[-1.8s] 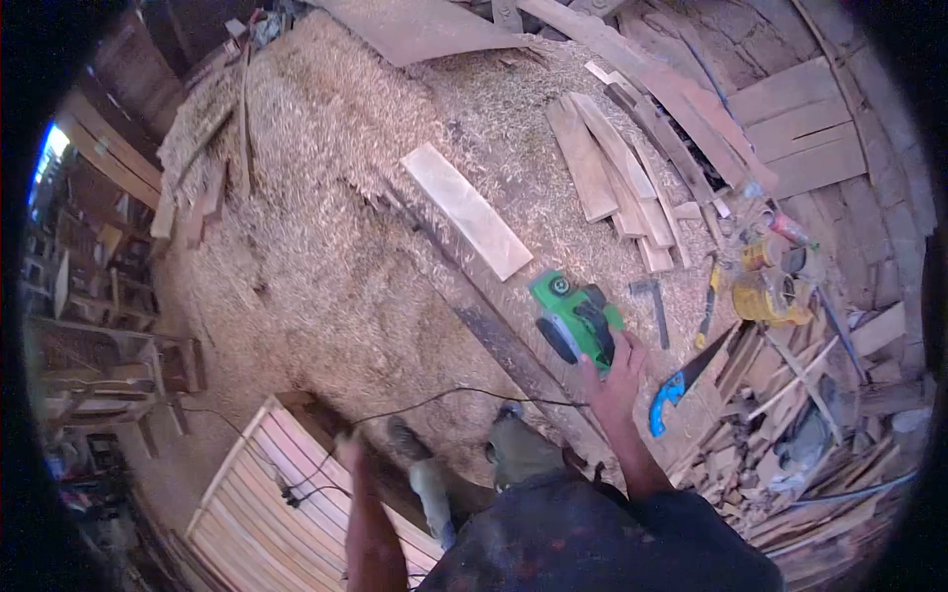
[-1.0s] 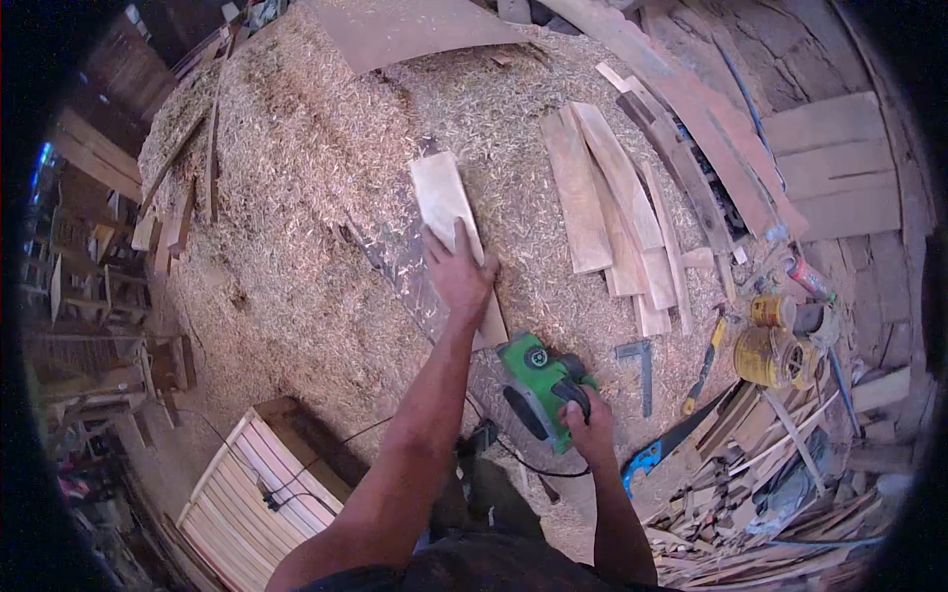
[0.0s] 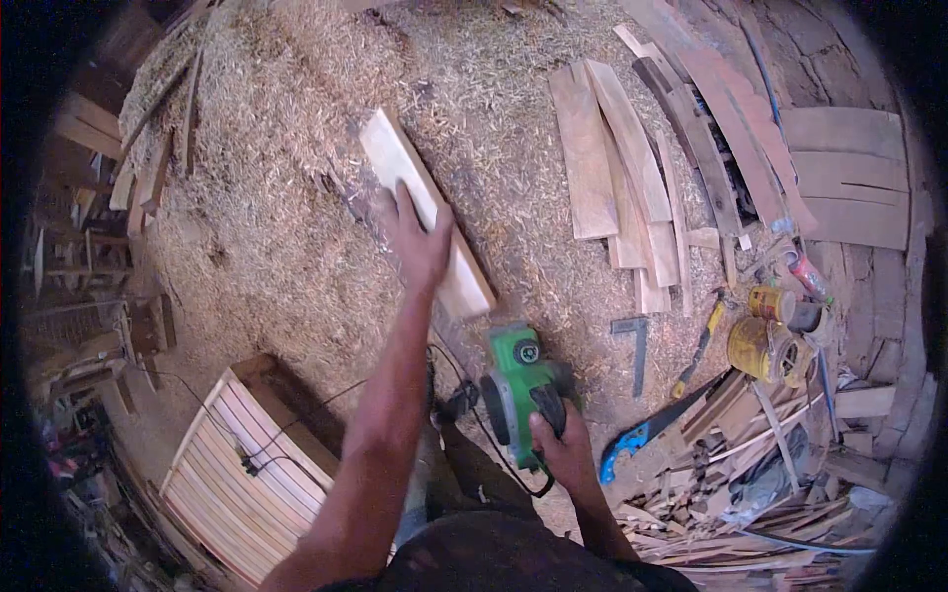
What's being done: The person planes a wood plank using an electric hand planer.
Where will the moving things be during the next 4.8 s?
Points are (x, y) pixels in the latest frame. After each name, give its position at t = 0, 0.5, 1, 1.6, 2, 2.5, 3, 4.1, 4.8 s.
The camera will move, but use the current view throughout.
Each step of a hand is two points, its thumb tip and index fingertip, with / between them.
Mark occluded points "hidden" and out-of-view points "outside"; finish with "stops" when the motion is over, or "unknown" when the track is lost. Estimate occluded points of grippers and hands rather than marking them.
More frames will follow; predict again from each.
green electric hand planer: (529, 394) (537, 394) (533, 404) (476, 338) (460, 313) (423, 254) (407, 235) (351, 153) (474, 341)
short pale wood plank: (427, 215) (423, 259) (420, 230) (416, 223) (410, 217) (401, 209) (390, 208) (379, 220) (395, 207)
left hand: (439, 209)/(395, 183) (425, 274)/(386, 254) (421, 231)/(375, 214) (405, 208)/(386, 182) (403, 206)/(382, 174) (407, 176)/(410, 158) (333, 159)/(356, 167) (359, 337)/(361, 347) (379, 190)/(372, 200)
right hand: (534, 419)/(544, 410) (530, 429)/(553, 408) (526, 418)/(540, 410) (464, 365)/(488, 362) (444, 337)/(472, 333) (405, 269)/(438, 272) (390, 240)/(423, 242) (327, 136)/(360, 144) (459, 364)/(487, 354)

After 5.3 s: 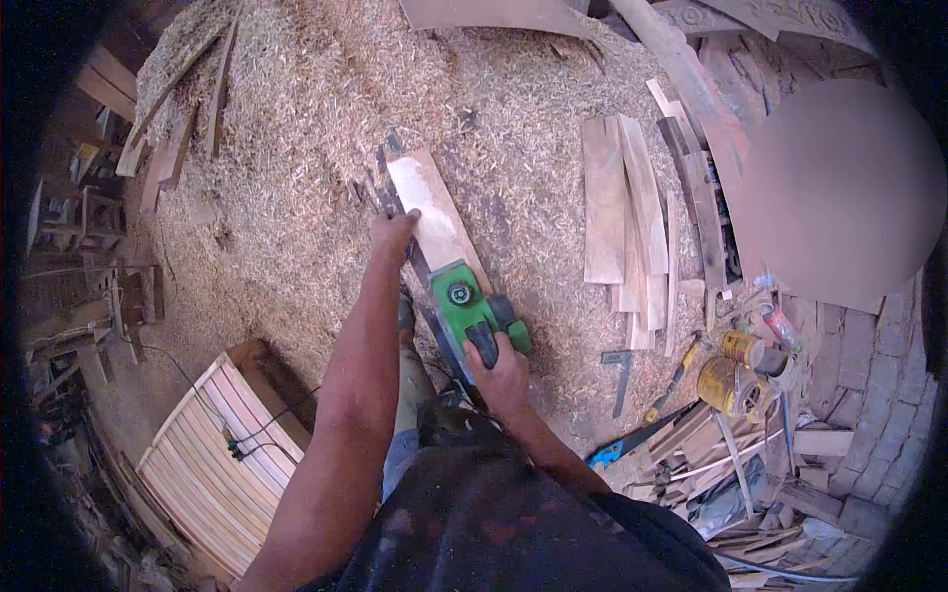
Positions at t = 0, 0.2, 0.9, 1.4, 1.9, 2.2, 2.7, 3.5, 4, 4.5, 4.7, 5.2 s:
green electric hand planer: (476, 329) (463, 298) (438, 237) (415, 197) (393, 161) (473, 279) (500, 301) (429, 158) (518, 345) (492, 278) (476, 245) (425, 161)
short pale wood plank: (441, 235) (440, 232) (433, 233) (426, 248) (425, 252) (436, 235) (440, 231) (447, 246) (448, 241) (442, 231) (442, 233) (447, 243)
left hand: (416, 215)/(404, 218) (414, 214)/(405, 218) (362, 201)/(397, 213) (358, 206)/(399, 215) (363, 208)/(398, 216) (403, 212)/(406, 207) (417, 222)/(389, 214) (398, 218)/(408, 209) (416, 221)/(390, 213) (415, 220)/(389, 217) (408, 219)/(392, 214) (390, 217)/(412, 204)
right hand: (465, 345)/(488, 343) (453, 316)/(477, 317) (424, 243)/(450, 249) (398, 189)/(424, 197) (372, 142)/(401, 151) (464, 284)/(483, 278) (498, 318)/(514, 319) (420, 132)/(438, 141) (517, 368)/(533, 364) (485, 291)/(502, 291) (468, 249)/(486, 256) (410, 138)/(433, 150)

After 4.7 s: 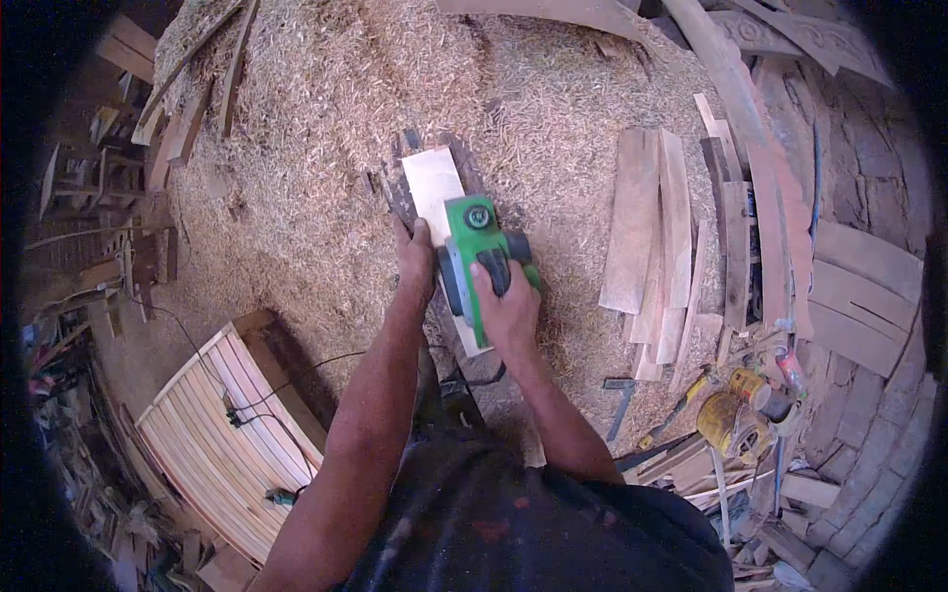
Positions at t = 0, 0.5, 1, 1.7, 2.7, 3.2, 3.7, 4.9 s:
green electric hand planer: (486, 263) (439, 166) (506, 363) (478, 275) (463, 233) (574, 488) (562, 463) (491, 380)
short pale wood plank: (452, 244) (458, 262) (458, 248) (452, 243) (461, 249) (437, 293) (449, 262) (446, 246)
left hand: (420, 220)/(405, 210) (400, 217)/(426, 204) (435, 226)/(405, 208) (400, 216)/(419, 205) (404, 212)/(414, 209) (451, 286)/(413, 269) (459, 256)/(429, 227) (418, 228)/(438, 215)
right hand: (476, 269)/(496, 275) (424, 139)/(451, 152) (496, 384)/(513, 378) (465, 283)/(490, 288) (462, 221)/(479, 218) (591, 474)/(587, 473) (576, 469)/(577, 464) (485, 399)/(510, 391)

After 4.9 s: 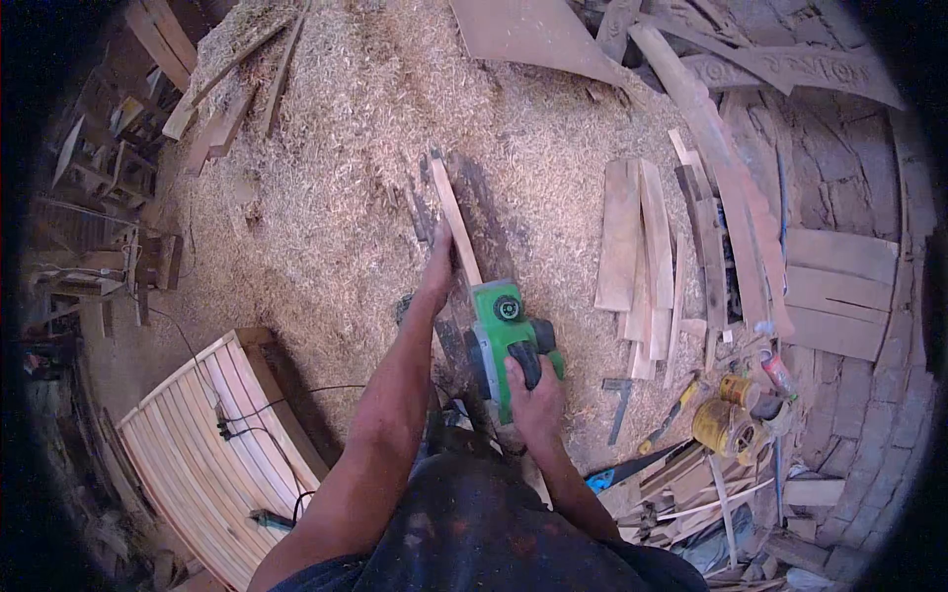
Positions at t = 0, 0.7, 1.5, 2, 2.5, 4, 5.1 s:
green electric hand planer: (511, 348) (467, 234) (508, 373) (502, 349) (464, 248) (580, 501) (529, 349)
short pale wood plank: (464, 249) (464, 253) (464, 250) (462, 246) (462, 253) (483, 278) (471, 244)
left hand: (443, 228)/(456, 225) (419, 231)/(450, 228) (460, 241)/(450, 226) (459, 239)/(451, 226) (411, 226)/(450, 227) (500, 265)/(461, 243) (476, 230)/(456, 221)
right hand: (507, 362)/(526, 361) (463, 215)/(486, 228) (502, 388)/(520, 385) (496, 367)/(516, 368) (459, 237)/(481, 248) (613, 489)/(597, 492) (533, 364)/(545, 365)

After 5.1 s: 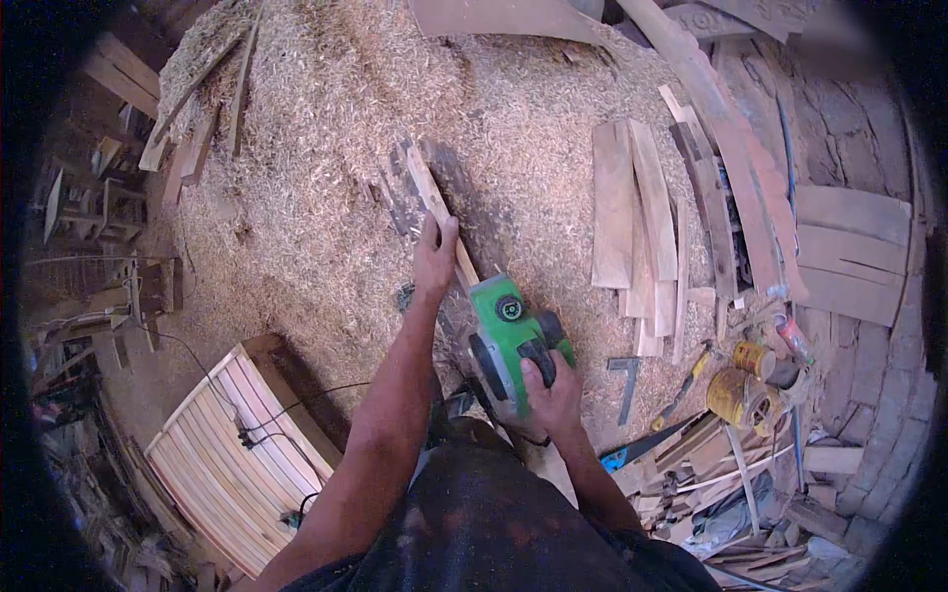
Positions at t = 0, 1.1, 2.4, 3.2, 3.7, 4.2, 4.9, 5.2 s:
green electric hand planer: (517, 345) (420, 161) (576, 368) (578, 435) (557, 431) (538, 412) (499, 338) (466, 278)
short pale wood plank: (450, 235) (462, 262) (477, 206) (450, 252) (446, 252) (445, 243) (438, 233) (436, 231)
left hand: (452, 221)/(433, 213) (471, 312)/(454, 277) (441, 197)/(467, 167) (465, 267)/(441, 258) (465, 265)/(438, 253) (462, 242)/(430, 236) (438, 229)/(425, 218) (400, 228)/(427, 220)
right hand: (521, 362)/(537, 359) (415, 127)/(438, 139) (591, 375)/(588, 388) (600, 429)/(590, 437) (577, 428)/(576, 434) (542, 426)/(552, 425) (497, 353)/(520, 350) (466, 278)/(492, 278)

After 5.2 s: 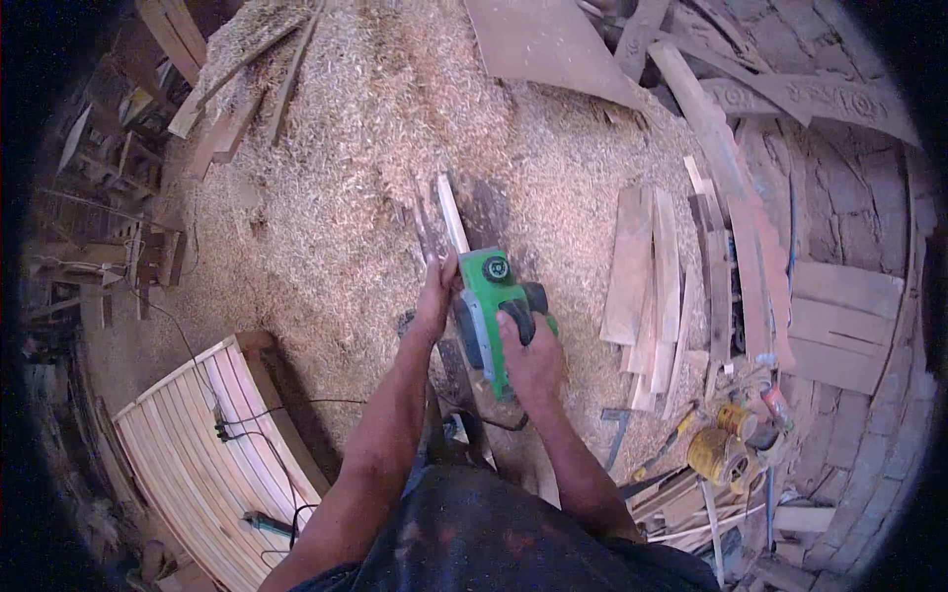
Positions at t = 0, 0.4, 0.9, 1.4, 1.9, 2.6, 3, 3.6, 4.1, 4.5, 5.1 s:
green electric hand planer: (499, 318) (449, 185) (519, 375) (510, 348) (454, 200) (524, 409) (509, 359) (442, 189) (514, 397) (496, 341) (429, 173)
short pale wood plank: (467, 266) (472, 284) (471, 271) (467, 268) (474, 289) (469, 272) (466, 266) (474, 288) (468, 267) (466, 266) (473, 288)
left hand: (435, 257)/(458, 253) (434, 258)/(458, 253) (461, 257)/(459, 248) (457, 253)/(454, 245) (425, 248)/(453, 250) (467, 259)/(453, 246) (458, 256)/(452, 243) (422, 249)/(457, 254) (419, 248)/(453, 246) stops
right hand: (501, 318)/(522, 321) (451, 152)/(468, 167) (520, 382)/(534, 377) (512, 355)/(530, 353) (457, 164)/(476, 179) (530, 430)/(543, 427) (511, 371)/(527, 373) (438, 152)/(460, 167) (513, 418)/(534, 405) (497, 355)/(515, 357) (417, 137)/(442, 153)

